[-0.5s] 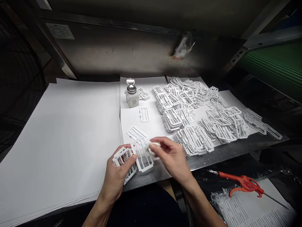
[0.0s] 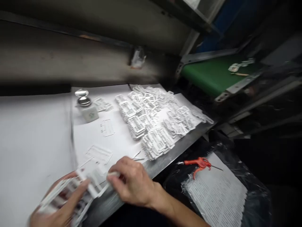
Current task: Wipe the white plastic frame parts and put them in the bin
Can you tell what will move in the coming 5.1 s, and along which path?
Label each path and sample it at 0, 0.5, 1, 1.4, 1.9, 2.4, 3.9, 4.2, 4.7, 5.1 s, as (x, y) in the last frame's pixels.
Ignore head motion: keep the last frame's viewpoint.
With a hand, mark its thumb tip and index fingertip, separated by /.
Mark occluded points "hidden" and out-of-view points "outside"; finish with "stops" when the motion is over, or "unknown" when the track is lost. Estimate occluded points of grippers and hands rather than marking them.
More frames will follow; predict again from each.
stack of white plastic frames: (79, 192) (79, 189) (91, 195) (91, 198) (92, 194) (89, 190) (71, 201) (69, 201) (73, 201) (77, 205)
white cotton wipe: (113, 175) (125, 184) (117, 180) (113, 163) (110, 170) (109, 194) (114, 168) (114, 169) (119, 171) (97, 167)
white plastic frame: (100, 176) (104, 171) (90, 188) (88, 192) hidden hidden hidden hidden hidden hidden
white plastic frame: (100, 153) (100, 153) (100, 153) (102, 153) (99, 182) (99, 176) (81, 196) hidden hidden hidden
white plastic frame: (97, 155) (97, 155) (97, 155) (97, 155) (97, 155) (97, 155) (101, 153) (103, 155) (103, 180) (105, 188)
right hand: (113, 177)/(110, 173) (121, 174)/(122, 179) (108, 183)/(107, 179) (110, 162)/(107, 161) (111, 173)/(107, 172) (110, 189)/(106, 191) (110, 157)/(116, 149) (107, 160)/(114, 161) (115, 170)/(118, 171) (98, 167)/(96, 164)

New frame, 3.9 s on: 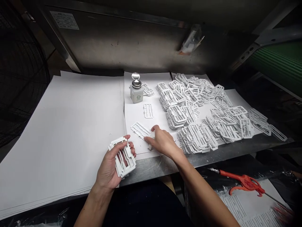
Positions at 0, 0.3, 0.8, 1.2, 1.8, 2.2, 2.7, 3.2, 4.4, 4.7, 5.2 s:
stack of white plastic frames: (123, 158) (122, 157) (126, 158) (128, 162) (123, 158) (123, 157) (129, 157) (131, 162) (129, 157) (127, 155) (127, 155)
white cotton wipe: (150, 147) (151, 147) (159, 150) (144, 140) (158, 162) (160, 155) (144, 158) (154, 142) (144, 154) (148, 161) (138, 164)
white plastic frame: (141, 131) (143, 133) (145, 152) (146, 159) (139, 148) (140, 147) (137, 151) (131, 158) (132, 152) stops
left hand: (128, 143)/(129, 136) (130, 145)/(127, 137) (139, 151)/(134, 143) (141, 155)/(135, 146) (136, 148)/(132, 141) (136, 148)/(131, 141) (135, 145)/(136, 143) (123, 143)/(139, 144) (123, 140)/(135, 139) (120, 140)/(131, 137) (123, 140)/(134, 138)
right hand: (148, 137)/(153, 132) (146, 138)/(151, 141) (157, 148)/(157, 150) (145, 141)/(143, 138) (156, 162)/(154, 161) (156, 157)/(154, 157) (147, 164)/(150, 169) (154, 143)/(152, 138) (146, 159)/(142, 158) (146, 162)/(144, 163) (139, 163)/(135, 164)

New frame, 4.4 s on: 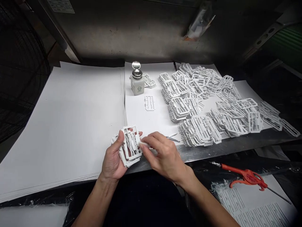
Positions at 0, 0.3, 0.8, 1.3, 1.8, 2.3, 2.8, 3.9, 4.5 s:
stack of white plastic frames: (128, 148) (127, 146) (127, 145) (126, 145) (127, 144) (38, 211) (33, 209) (143, 157) (167, 159)
white cotton wipe: (143, 145) (147, 152) (137, 154) (147, 155) (158, 148) (138, 157) (132, 171) (216, 206) (236, 179)
white plastic frame: (132, 143) (130, 141) (131, 141) (129, 140) (130, 140) (40, 203) (37, 200) (191, 171) hidden
left hand: (122, 131)/(135, 130) (119, 131)/(131, 128) (123, 131)/(134, 129) (120, 130)/(131, 128) (120, 130)/(131, 127) (12, 203)/(39, 182) (5, 203)/(33, 180) (143, 141)/(149, 138) (166, 141)/(173, 142)
right hand: (145, 149)/(141, 148) (145, 152)/(143, 153) (138, 154)/(134, 154) (145, 158)/(142, 158) (154, 145)/(153, 150) (135, 155)/(143, 152) (131, 164)/(138, 168) (207, 189)/(208, 197) (231, 166)/(224, 169)

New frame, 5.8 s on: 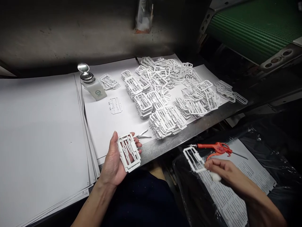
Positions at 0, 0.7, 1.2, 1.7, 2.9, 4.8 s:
stack of white plastic frames: (129, 153) (134, 154) (129, 156) (126, 156) (122, 156) (121, 152)
white cotton wipe: (215, 176) (160, 174) (152, 172) (167, 167) (163, 171) (150, 169)
white plastic frame: hidden hidden (136, 151) (153, 144) (149, 146) (139, 148)
left hand: (119, 134)/(134, 134) (128, 137)/(139, 135) (122, 137)/(136, 136) (119, 136)/(133, 134) (113, 136)/(131, 135) (115, 141)/(116, 140)
right hand: (203, 164)/(206, 171) (154, 160)/(153, 163) (147, 157)/(149, 163) (161, 153)/(162, 159) (158, 156)/(161, 164) (147, 157)/(151, 164)

